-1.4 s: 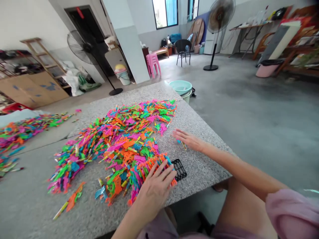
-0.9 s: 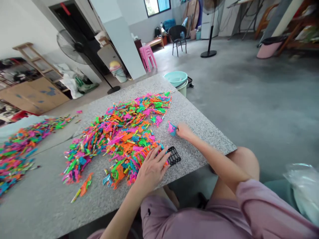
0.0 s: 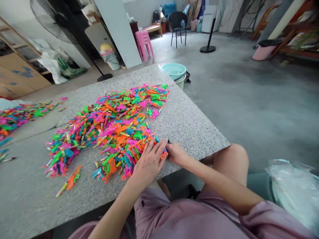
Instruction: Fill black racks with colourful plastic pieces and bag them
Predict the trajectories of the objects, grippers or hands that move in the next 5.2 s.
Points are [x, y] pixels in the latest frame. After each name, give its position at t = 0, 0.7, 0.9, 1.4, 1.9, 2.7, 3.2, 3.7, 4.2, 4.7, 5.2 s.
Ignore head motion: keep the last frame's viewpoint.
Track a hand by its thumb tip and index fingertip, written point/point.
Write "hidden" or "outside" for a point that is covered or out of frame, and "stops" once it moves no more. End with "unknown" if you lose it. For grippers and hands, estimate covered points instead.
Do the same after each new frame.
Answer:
black plastic rack: [165, 146] [162, 158] [161, 158] [163, 158] [164, 156] [170, 158] [168, 158] [165, 155] stops
blue toy gun: hidden hidden hidden hidden [164, 124] [173, 145] [161, 151] hidden hidden hidden hidden
pink toy gun: hidden hidden hidden hidden hidden hidden hidden [155, 117] [158, 120] [179, 151] [173, 154]
left hand: [165, 158]/[168, 144] [162, 170]/[165, 160] [161, 170]/[165, 160] [162, 171]/[165, 160] [161, 170]/[166, 160] [161, 169]/[168, 158] [163, 167]/[167, 158] [162, 169]/[165, 159] [162, 166]/[166, 157] [163, 166]/[167, 156] [163, 164]/[166, 154]
right hand: [167, 157]/[165, 153] [140, 139]/[138, 130] [148, 131]/[145, 132] [134, 128]/[133, 128] [162, 124]/[162, 123] [168, 152]/[168, 147] [160, 151]/[156, 150] [156, 118]/[154, 117] [163, 116]/[160, 118] [171, 161]/[172, 160] [169, 162]/[172, 163]

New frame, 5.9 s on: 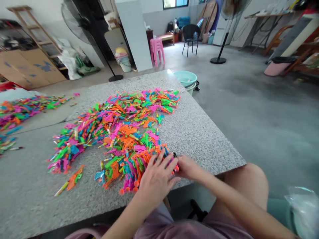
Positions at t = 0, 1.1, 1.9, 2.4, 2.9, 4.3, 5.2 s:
black plastic rack: [172, 159] [176, 164] [180, 167] [177, 162] [178, 162] [176, 165] [172, 162]
green and blue toy guns: hidden [171, 125] [174, 160] [179, 150] [178, 160] hidden hidden
left hand: [179, 180]/[178, 162] [174, 180]/[178, 168] [173, 178]/[178, 167] [172, 177]/[178, 166] [170, 177]/[177, 166] [174, 177]/[178, 165] [177, 174]/[181, 165]

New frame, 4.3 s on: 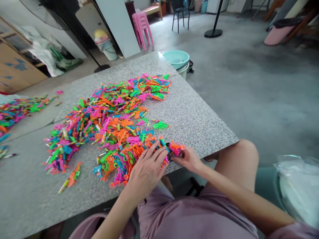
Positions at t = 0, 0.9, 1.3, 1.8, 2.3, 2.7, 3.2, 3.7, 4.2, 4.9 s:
black plastic rack: [167, 151] [163, 150] [163, 150] [168, 150] [169, 150] [168, 152] [165, 152] [167, 150] [158, 150] [148, 165]
green toy gun: [160, 125] [157, 124] [166, 122] [181, 126] [178, 137] [165, 144] [160, 138] [161, 138] [161, 135] [155, 144]
blue and orange toy guns: hidden hidden hidden hidden hidden hidden hidden [182, 136] [170, 152] hidden
left hand: [166, 163]/[168, 152] [168, 160]/[172, 152] [167, 161]/[171, 151] [167, 161]/[170, 151] [166, 160]/[170, 150] [167, 159]/[170, 150] [167, 161]/[171, 153] [167, 158]/[171, 151] [168, 157]/[170, 141] [170, 171]/[170, 157]
right hand: [172, 157]/[173, 154] [166, 129]/[161, 129] [173, 120]/[173, 122] [178, 138]/[179, 138] [168, 146]/[166, 140] [164, 145]/[160, 142] [146, 128]/[144, 130] [176, 142]/[176, 140] [173, 156]/[169, 154] [148, 135]/[146, 136]

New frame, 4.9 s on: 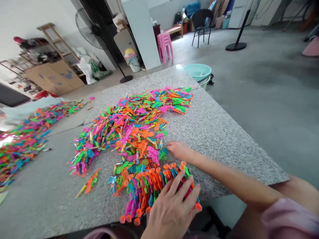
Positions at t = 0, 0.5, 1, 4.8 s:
black plastic rack: [172, 191] [171, 192] [173, 187] [195, 162]
left hand: [200, 207]/[198, 186] [195, 208]/[201, 193] [190, 204]/[198, 189] [222, 141]/[216, 137]
right hand: [168, 150]/[165, 150] [157, 146]/[155, 147] [197, 157]/[195, 155] [270, 153]/[271, 158]

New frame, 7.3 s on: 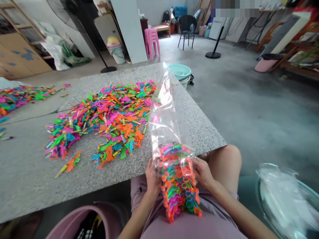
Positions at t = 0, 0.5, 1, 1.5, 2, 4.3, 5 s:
black plastic rack: [178, 182] [178, 180] [181, 181] [183, 179] [198, 182] hidden hidden
clear plastic bag: [167, 126] [165, 138] [169, 146] [176, 153] [197, 150] hidden hidden
left hand: [157, 159]/[159, 158] [158, 182]/[163, 179] [164, 187]/[168, 186] [164, 191]/[169, 189] [179, 160]/[174, 172] outside outside

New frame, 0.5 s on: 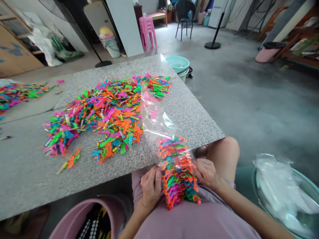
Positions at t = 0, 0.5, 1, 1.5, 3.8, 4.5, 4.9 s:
black plastic rack: [177, 173] [179, 173] [182, 172] [196, 174] hidden hidden hidden
clear plastic bag: [163, 133] [167, 141] [175, 147] [195, 143] hidden hidden hidden
black rack with yellow label: hidden hidden hidden hidden outside outside [166, 148]
left hand: [157, 175]/[162, 173] [163, 180]/[167, 179] [164, 183]/[169, 181] [177, 154]/[172, 166] outside outside [162, 153]/[162, 147]
right hand: [195, 169]/[193, 173] [198, 168]/[199, 177] [202, 179]/[202, 181] [234, 150]/[239, 165] unknown

